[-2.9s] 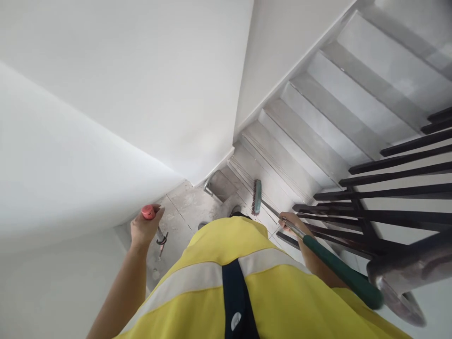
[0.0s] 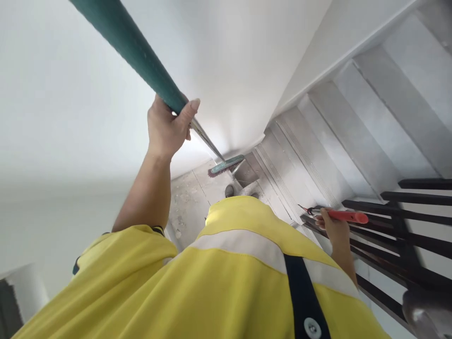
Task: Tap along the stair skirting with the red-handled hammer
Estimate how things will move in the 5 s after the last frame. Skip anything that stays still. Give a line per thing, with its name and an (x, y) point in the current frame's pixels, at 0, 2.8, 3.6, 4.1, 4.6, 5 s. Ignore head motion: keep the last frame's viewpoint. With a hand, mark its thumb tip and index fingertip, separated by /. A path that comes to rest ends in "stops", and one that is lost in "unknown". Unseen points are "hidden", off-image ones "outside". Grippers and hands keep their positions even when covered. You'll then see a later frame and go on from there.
red-handled hammer tool: (332, 215) (355, 270) (377, 86) outside outside (365, 8)
green-handled broom: (188, 117) (185, 145) stops
left hand: (197, 100)/(187, 107) (301, 146)/(287, 152) (320, 16)/(304, 36) outside unknown
right hand: (319, 210)/(321, 211) (351, 264)/(352, 266) (375, 95)/(386, 88) outside outside (364, 0)/(365, 3)

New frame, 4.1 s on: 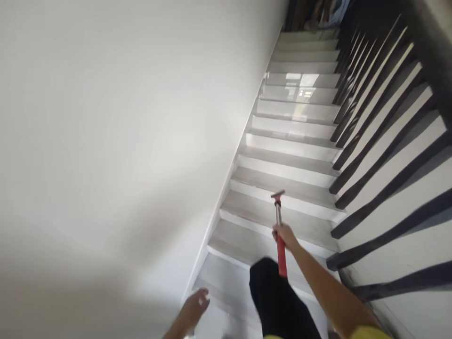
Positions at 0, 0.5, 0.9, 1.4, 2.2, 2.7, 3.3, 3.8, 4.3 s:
red-handled hammer tool: (280, 233) (227, 234) (216, 285) (203, 296) (206, 288) (205, 290) (205, 289) (210, 266) (213, 260)
right hand: (273, 228)/(276, 231) (223, 235)/(225, 236) (211, 288)/(213, 286) (201, 306)/(203, 301) (206, 291)/(206, 287) (201, 280)/(201, 281) (203, 280)/(203, 279) (208, 260)/(208, 259) (210, 253)/(211, 252)

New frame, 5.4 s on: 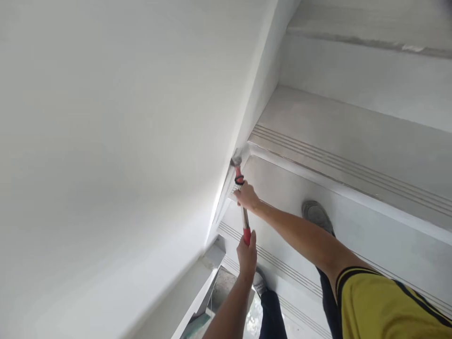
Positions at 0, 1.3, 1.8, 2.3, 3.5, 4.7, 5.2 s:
red-handled hammer tool: (242, 202) (261, 160) (287, 90) (295, 84) (319, 34) outside outside
left hand: (253, 233)/(253, 246) (282, 191)/(275, 208) (305, 124)/(296, 148) (308, 126)/(307, 143) (336, 72)/(330, 97) unknown
right hand: (236, 194)/(238, 190) (251, 148)/(253, 145) (274, 72)/(275, 69) (279, 68)/(282, 60) (299, 12)/(306, 1) outside unknown

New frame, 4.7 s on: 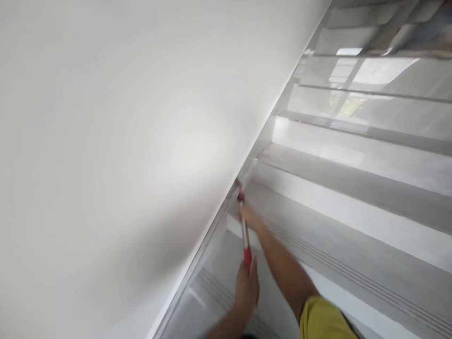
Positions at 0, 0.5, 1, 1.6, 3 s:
red-handled hammer tool: (244, 227) (246, 223) (247, 219) (244, 253) (246, 255)

